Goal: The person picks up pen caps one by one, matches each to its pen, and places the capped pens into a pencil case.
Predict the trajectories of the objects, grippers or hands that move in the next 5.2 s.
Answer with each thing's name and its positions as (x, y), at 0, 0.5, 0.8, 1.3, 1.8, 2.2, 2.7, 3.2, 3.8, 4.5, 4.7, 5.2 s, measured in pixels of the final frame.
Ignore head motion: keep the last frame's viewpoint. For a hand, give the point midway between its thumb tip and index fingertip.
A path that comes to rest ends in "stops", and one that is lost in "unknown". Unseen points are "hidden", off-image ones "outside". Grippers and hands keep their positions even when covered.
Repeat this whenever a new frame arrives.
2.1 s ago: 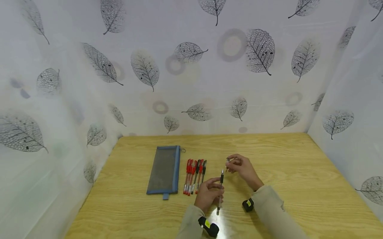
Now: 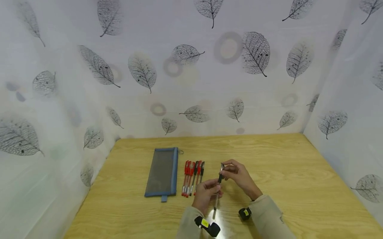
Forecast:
black gel pen: (217, 194) (217, 189) (215, 183) (211, 178) stops
clear pen cap with black clip: (222, 168) (219, 167) (217, 164) (212, 164) stops
left hand: (221, 183) (219, 182) (215, 182) (210, 180) (208, 179) (207, 178) (208, 178) (201, 175) (178, 167) (172, 169) stops
right hand: (221, 168) (218, 168) (216, 165) (211, 165) (208, 164) (208, 165) (208, 165) (211, 165) (213, 166) (213, 169) (213, 170) (211, 172)

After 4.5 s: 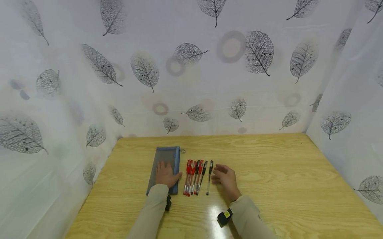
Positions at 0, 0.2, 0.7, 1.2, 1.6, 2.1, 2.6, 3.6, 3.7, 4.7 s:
black gel pen: (210, 177) (210, 177) (210, 177) (210, 177) (210, 177) (210, 178) (211, 177) (211, 174) (211, 174) (189, 166)
clear pen cap with black clip: (212, 163) (212, 163) (212, 163) (212, 163) (212, 163) (212, 164) (213, 162) (214, 159) (215, 159) (192, 151)
left hand: (174, 168) (172, 168) (173, 169) (169, 164) stops
right hand: (215, 169) (215, 170) (213, 171) (212, 171) (210, 171) (210, 173) (211, 171) (212, 168) (212, 167) (190, 158)

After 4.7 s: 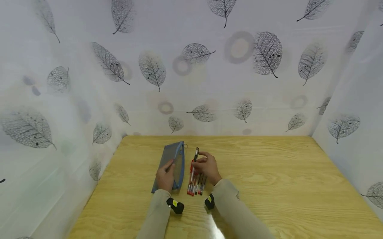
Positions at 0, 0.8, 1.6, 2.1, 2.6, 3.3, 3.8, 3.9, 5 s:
black gel pen: (194, 166) (180, 164) hidden hidden hidden hidden hidden hidden hidden
clear pen cap with black clip: (197, 151) (183, 149) hidden hidden hidden hidden hidden hidden hidden
black gel pen: (203, 182) (203, 182) (203, 182) (203, 182) (203, 182) (205, 178) (207, 178) (207, 178) (211, 179)
right hand: (195, 158) (180, 158) (191, 158) (204, 160) (211, 166) stops

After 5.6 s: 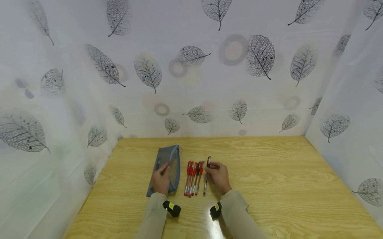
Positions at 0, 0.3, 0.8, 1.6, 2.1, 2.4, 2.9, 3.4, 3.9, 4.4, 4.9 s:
black gel pen: (206, 176) (203, 173) (193, 170) (179, 167) hidden hidden hidden hidden hidden hidden hidden
right hand: (206, 166) (203, 163) (193, 159) (178, 159) (177, 160) (180, 158) (190, 158) (199, 161) (204, 166) stops

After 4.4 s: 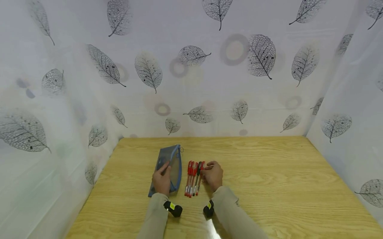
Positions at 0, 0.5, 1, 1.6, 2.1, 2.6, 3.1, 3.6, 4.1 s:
red gel pen: (200, 178) (200, 178) (200, 179) (203, 180) (204, 180) (204, 179) (208, 178) (208, 176) (201, 171)
right hand: (204, 169) (204, 169) (203, 169) (203, 170) (203, 170) (204, 169) (206, 169) (207, 166) (202, 161)

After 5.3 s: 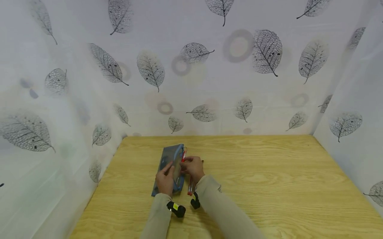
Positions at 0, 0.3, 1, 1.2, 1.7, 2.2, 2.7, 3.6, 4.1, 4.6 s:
right hand: (181, 162) (182, 161) (199, 160) (204, 162) (204, 167) stops

